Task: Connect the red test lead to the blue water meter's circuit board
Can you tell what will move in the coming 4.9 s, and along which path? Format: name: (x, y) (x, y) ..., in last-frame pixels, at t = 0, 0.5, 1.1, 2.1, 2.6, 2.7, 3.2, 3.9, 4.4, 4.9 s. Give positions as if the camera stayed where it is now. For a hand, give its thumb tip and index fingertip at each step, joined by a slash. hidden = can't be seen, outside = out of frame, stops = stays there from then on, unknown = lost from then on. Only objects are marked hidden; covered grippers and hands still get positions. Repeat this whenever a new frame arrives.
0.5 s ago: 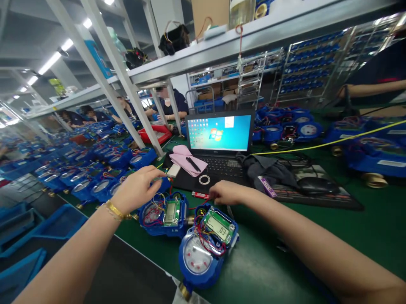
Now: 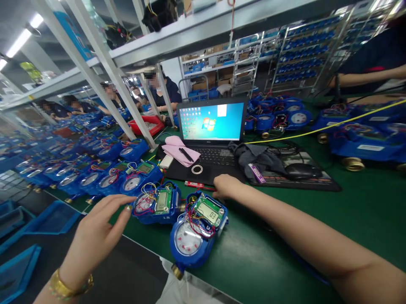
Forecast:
red test lead with clip: (181, 182) (201, 177) (197, 184) (202, 158) (193, 211) (194, 208) (191, 202) (204, 202) stops
blue water meter with open circuit board: (198, 232) (198, 232) (205, 222) (208, 234) stops
left hand: (132, 212)/(136, 200) (172, 236)/(180, 223) (212, 235)/(198, 200) (212, 259)/(207, 212) (217, 250)/(206, 214) (214, 249)/(207, 214) (212, 248)/(208, 214) (208, 251)/(208, 215) stops
right hand: (211, 192)/(215, 189) (207, 172)/(208, 177) (213, 191)/(209, 188) (227, 153)/(225, 148) (218, 231)/(222, 229) (218, 232)/(220, 231) (218, 235)/(218, 232) (218, 238)/(220, 236) stops

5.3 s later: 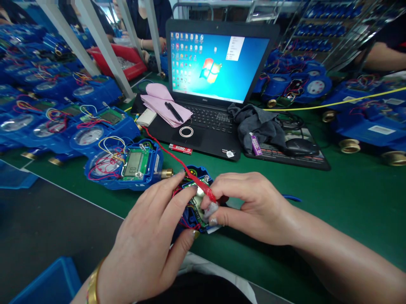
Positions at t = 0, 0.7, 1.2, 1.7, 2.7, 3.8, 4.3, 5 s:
red test lead with clip: (195, 180) (189, 183) (181, 179) (191, 172) (188, 175) (184, 181) (181, 179) (180, 178)
blue water meter with open circuit board: (192, 205) (185, 203) (177, 203) (179, 202) (180, 196) (177, 200) stops
left hand: (187, 228)/(198, 192) (190, 224)/(187, 187) (181, 223)/(181, 186) (186, 222)/(182, 184) (174, 217)/(183, 185) (175, 219)/(183, 185) stops
right hand: (206, 215)/(207, 215) (196, 218)/(198, 218) (188, 212)/(193, 220) (195, 207)/(196, 207) (193, 207)/(194, 209) (189, 208)/(195, 215) (190, 205)/(198, 216) (191, 206)/(199, 217)

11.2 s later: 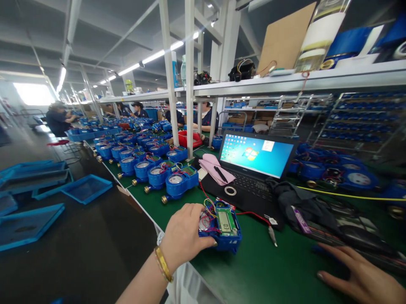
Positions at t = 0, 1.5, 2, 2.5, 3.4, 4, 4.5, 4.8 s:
blue water meter with open circuit board: (217, 226) (217, 224) (217, 224) (220, 225) (224, 229) (226, 229) (227, 228) (221, 226)
blue-handled cutting pliers: (327, 255) hidden (314, 244) (297, 239) (255, 227) (254, 228) (257, 223) (291, 223)
left hand: (213, 243)/(206, 214) (209, 196)/(200, 208) (210, 195)/(207, 202) (217, 201)/(214, 200) (220, 211)/(220, 213) (218, 212)/(222, 214) (216, 209)/(217, 212) (206, 201)/(203, 197)

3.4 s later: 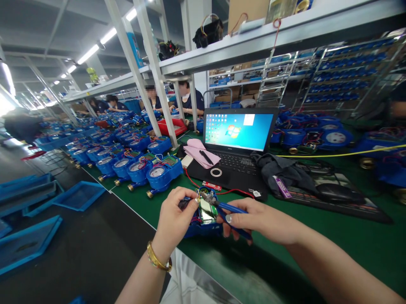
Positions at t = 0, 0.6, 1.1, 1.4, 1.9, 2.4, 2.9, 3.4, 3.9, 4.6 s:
red test lead with clip: (233, 190) (233, 190) (233, 190) (233, 190) (233, 190) (231, 194) (231, 178) (224, 177) (212, 189) (209, 192)
blue-handled cutting pliers: (227, 211) (227, 212) (230, 206) (268, 195) (303, 212) (315, 220) stops
left hand: (196, 200)/(197, 201) (194, 201)/(198, 202) (192, 198)/(194, 201) (183, 192)/(180, 188) (184, 193)/(190, 186) (210, 226)/(199, 188) (208, 227)/(200, 190) (208, 231)/(201, 192) (213, 234)/(200, 192) (214, 232)/(201, 193)
right hand: (224, 221)/(221, 224) (223, 221)/(221, 227) (226, 216)/(228, 221) (265, 202)/(268, 199) (280, 199)/(277, 202) (248, 206)/(243, 205) (240, 193)/(235, 192) (223, 199)/(225, 194) (213, 213)/(210, 212) (210, 215)/(208, 216)

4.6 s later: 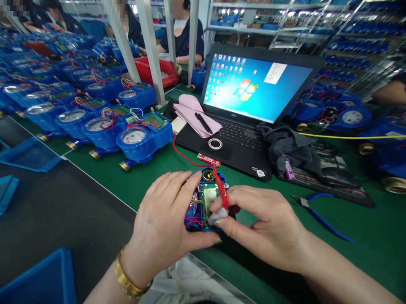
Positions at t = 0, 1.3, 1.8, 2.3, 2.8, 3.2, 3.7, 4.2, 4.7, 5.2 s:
red test lead with clip: (217, 177) (212, 176) (220, 182) (220, 180) (223, 176) (221, 177) (217, 181) (217, 182) (219, 183) (221, 185)
left hand: (217, 230)/(201, 177) (209, 225)/(201, 180) (208, 222)/(201, 181) (210, 222)/(201, 180) (208, 221)/(201, 181) (207, 220)/(201, 181) (204, 222)/(202, 181) (199, 222)/(202, 181) stops
right hand: (218, 214)/(215, 216) (216, 217)/(215, 226) (216, 215)/(219, 224) (216, 213)/(216, 218) (216, 212)/(221, 220) (216, 212)/(216, 219) (215, 217)/(219, 229) (215, 217)/(222, 228) (215, 215)/(221, 228) (216, 214)/(219, 226)

